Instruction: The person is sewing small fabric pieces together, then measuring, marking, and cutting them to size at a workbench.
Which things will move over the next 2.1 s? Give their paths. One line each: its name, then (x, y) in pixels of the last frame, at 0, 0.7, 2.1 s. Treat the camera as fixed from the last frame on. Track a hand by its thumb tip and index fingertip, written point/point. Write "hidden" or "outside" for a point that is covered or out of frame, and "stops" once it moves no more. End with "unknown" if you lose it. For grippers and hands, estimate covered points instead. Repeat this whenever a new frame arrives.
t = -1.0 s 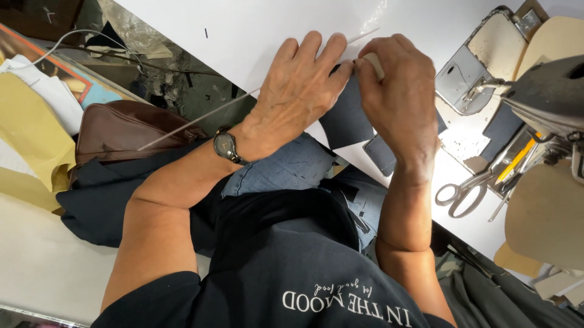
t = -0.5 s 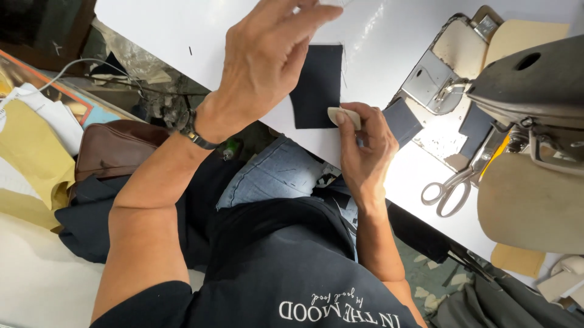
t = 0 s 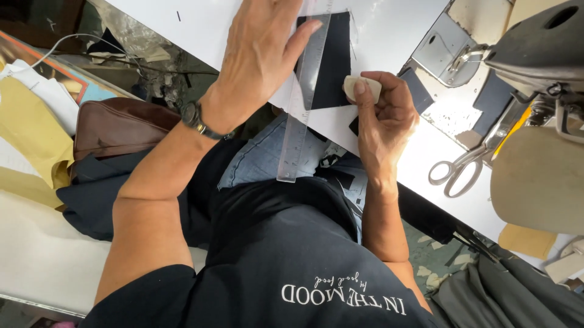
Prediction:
white tailor's chalk: (361, 88) (364, 100) (352, 107)
right hand: (360, 84)/(365, 78) (361, 94)/(369, 92) (348, 100)/(351, 101)

